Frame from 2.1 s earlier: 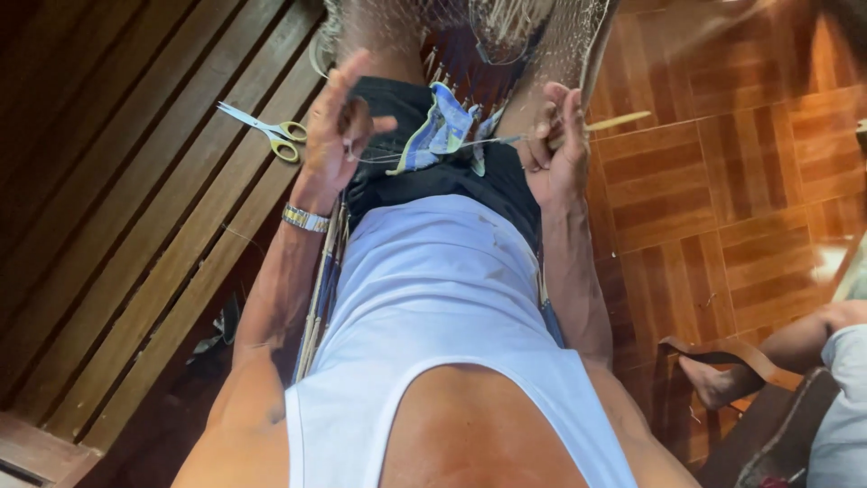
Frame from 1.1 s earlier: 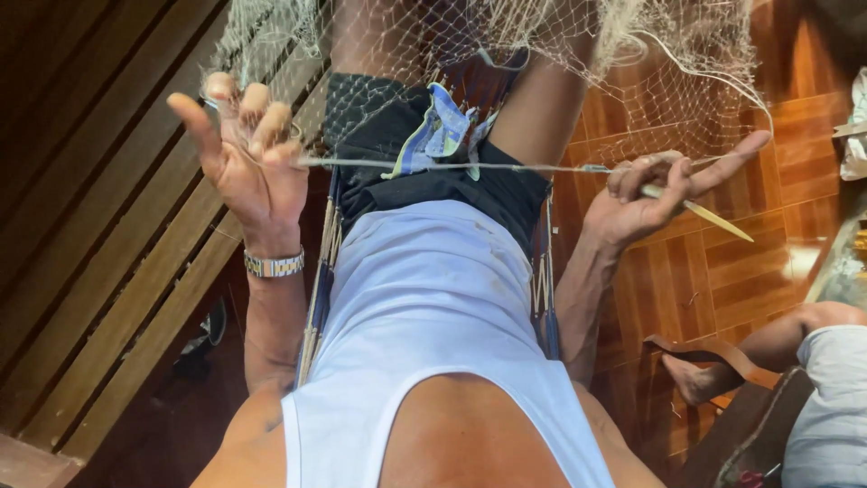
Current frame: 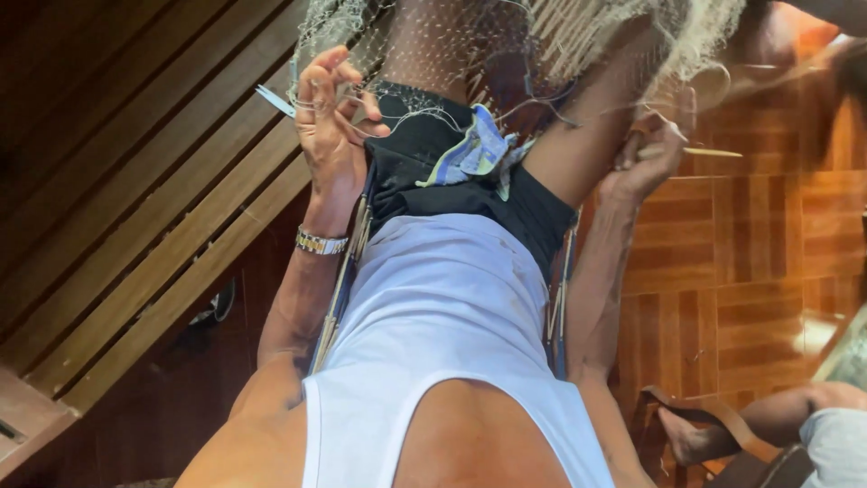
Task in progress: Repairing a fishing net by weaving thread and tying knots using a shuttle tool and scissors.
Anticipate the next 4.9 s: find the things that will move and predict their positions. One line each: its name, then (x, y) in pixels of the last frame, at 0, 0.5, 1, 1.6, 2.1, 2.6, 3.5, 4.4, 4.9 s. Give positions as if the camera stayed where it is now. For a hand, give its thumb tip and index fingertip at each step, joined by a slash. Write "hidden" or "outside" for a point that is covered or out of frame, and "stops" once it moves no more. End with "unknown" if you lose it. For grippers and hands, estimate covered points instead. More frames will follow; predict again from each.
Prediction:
wooden netting shuttle: (688, 150) (688, 145) (574, 154) (553, 143) (594, 135) (643, 165) (671, 196) (685, 206) (674, 205)
white mesh fishing net: (515, 47) (512, 50) (499, 41) (500, 37) (485, 38) (474, 40) outside (556, 8) (550, 40)
left hand: (320, 78)/(341, 53) (301, 80)/(323, 52) (268, 84)/(258, 30) (248, 100)/(256, 39) (215, 78)/(221, 18) (196, 39)/outside outside outside (403, 46)/(424, 83)
right hand: (669, 125)/(689, 91) (662, 119)/(663, 112) (555, 135)/(505, 145) (534, 128)/(491, 136) (570, 105)/(554, 100) (615, 132)/(606, 132) (664, 162)/(659, 161) (682, 170)/(668, 170) (664, 171)/(660, 166)

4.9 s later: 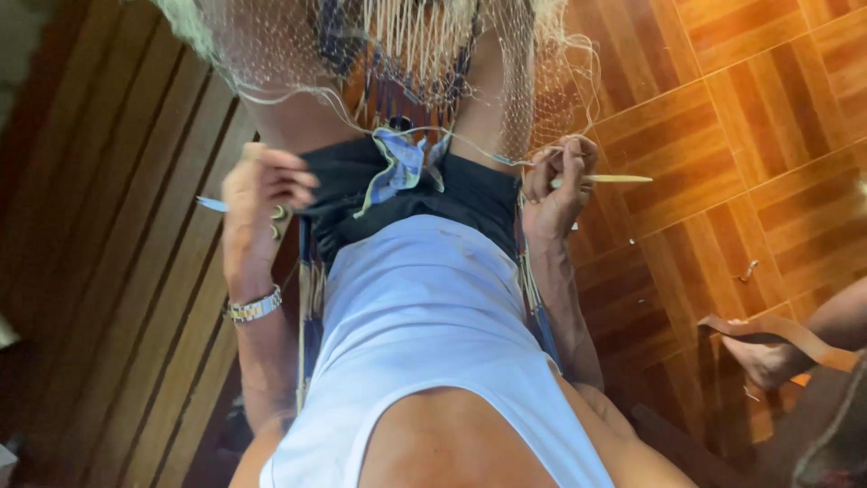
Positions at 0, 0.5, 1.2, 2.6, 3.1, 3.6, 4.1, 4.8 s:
wooden netting shuttle: (599, 179) (575, 195) (562, 215) (555, 189) (547, 196) (540, 203) (539, 206) (542, 197)
white mesh fishing net: (406, 65) (420, 75) (437, 124) (449, 139) (454, 146) (458, 148) (456, 145) (443, 138)
left hand: (253, 147)/(297, 162) (456, 179)/(464, 139) (413, 187)/(419, 187) (389, 187)/(399, 187) (382, 185)/(386, 182) (392, 158)/(414, 141) (360, 152)/(374, 151) (371, 188)/(379, 184)
right hand: (576, 147)/(570, 144) (547, 165)/(538, 162) (538, 181)/(527, 179) (525, 159)/(518, 159) (517, 168)/(510, 165) (510, 176)/(500, 174) (508, 179)/(499, 176) (509, 169)/(504, 165)

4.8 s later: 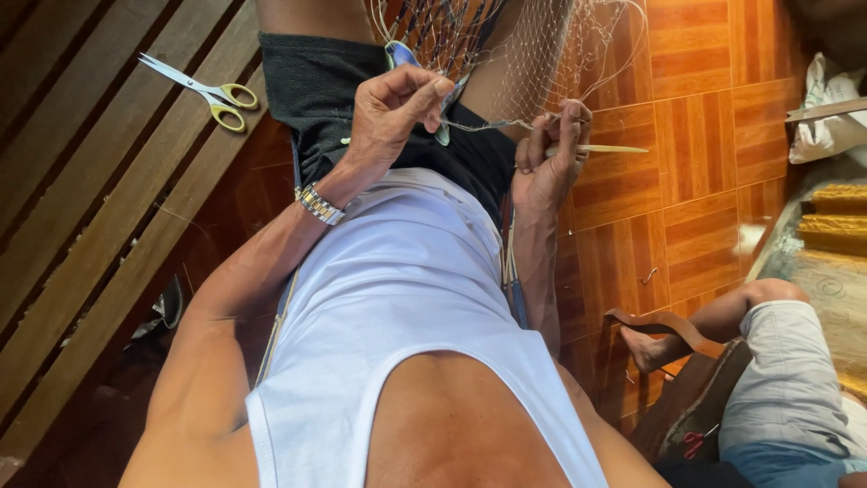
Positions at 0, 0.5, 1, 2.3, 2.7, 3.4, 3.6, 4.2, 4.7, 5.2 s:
wooden netting shuttle: (596, 148) (591, 148) (589, 149) (611, 147) (611, 155) (603, 164) (600, 163) (598, 158) (593, 148) (591, 139)
white mesh fishing net: (528, 57) (532, 56) (524, 64) (545, 63) (548, 81) (543, 85) (539, 85) (532, 79) (516, 76) (462, 73)
left hand: (443, 89)/(449, 88) (441, 87)/(446, 87) (479, 120)/(485, 108) (472, 115)/(473, 119) (465, 122)/(469, 116) (498, 132)/(510, 115) (497, 128)/(493, 134) (457, 123)/(457, 124) (441, 121)/(441, 124) (441, 116)/(442, 120)
right hand: (572, 112)/(565, 108) (569, 113)/(557, 110) (567, 113)/(556, 110) (592, 110)/(580, 107) (594, 120)/(584, 116) (581, 128)/(571, 124) (580, 128)/(568, 122) (574, 120)/(563, 117) (566, 111)/(554, 112) (562, 107)/(543, 105)

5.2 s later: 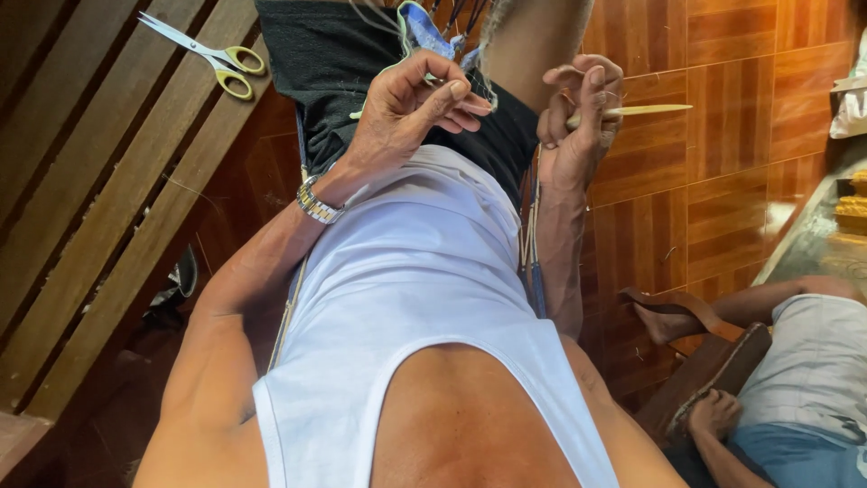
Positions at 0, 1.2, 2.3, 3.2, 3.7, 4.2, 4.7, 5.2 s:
wooden netting shuttle: (629, 111) (504, 113) (504, 118) (496, 113) (493, 109) (492, 106) (491, 106) (481, 110)
white mesh fishing net: (488, 34) (475, 53) (467, 53) (470, 49) (470, 46) (465, 44) stops
left hand: (463, 85)/(463, 89) (411, 69)/(414, 75) (419, 81)/(442, 45) (405, 80)/(438, 40) (424, 89)/(442, 49) (425, 87)/(423, 82) (422, 86)/(419, 85) (416, 94)/(405, 89)
right hand: (598, 75)/(576, 72) (505, 126)/(509, 108) (511, 127)/(510, 117) (503, 122)/(501, 111) (500, 116)/(498, 106) (497, 114)/(496, 105) (497, 115)/(497, 104) (490, 118)/(488, 107)

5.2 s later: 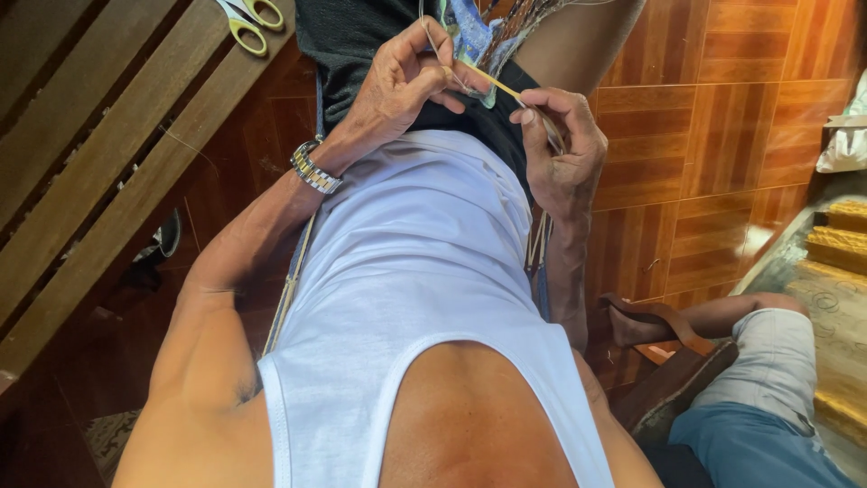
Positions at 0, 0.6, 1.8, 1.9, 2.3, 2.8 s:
wooden netting shuttle: (520, 100) (523, 97) (507, 71) (504, 70) (497, 67) (491, 59)
white mesh fishing net: (512, 27) (511, 25) (518, 14) (519, 10) stops
left hand: (455, 74)/(445, 67) (451, 55)/(467, 52) (456, 58)/(479, 47) (462, 60)/(477, 49) (464, 62)/(474, 53) (468, 63)/(478, 62)
right hand: (529, 110)/(528, 98) (533, 107)/(532, 98) (513, 74)/(509, 66) (511, 74)/(506, 67) (508, 65)/(499, 57) (535, 53)/(530, 35)

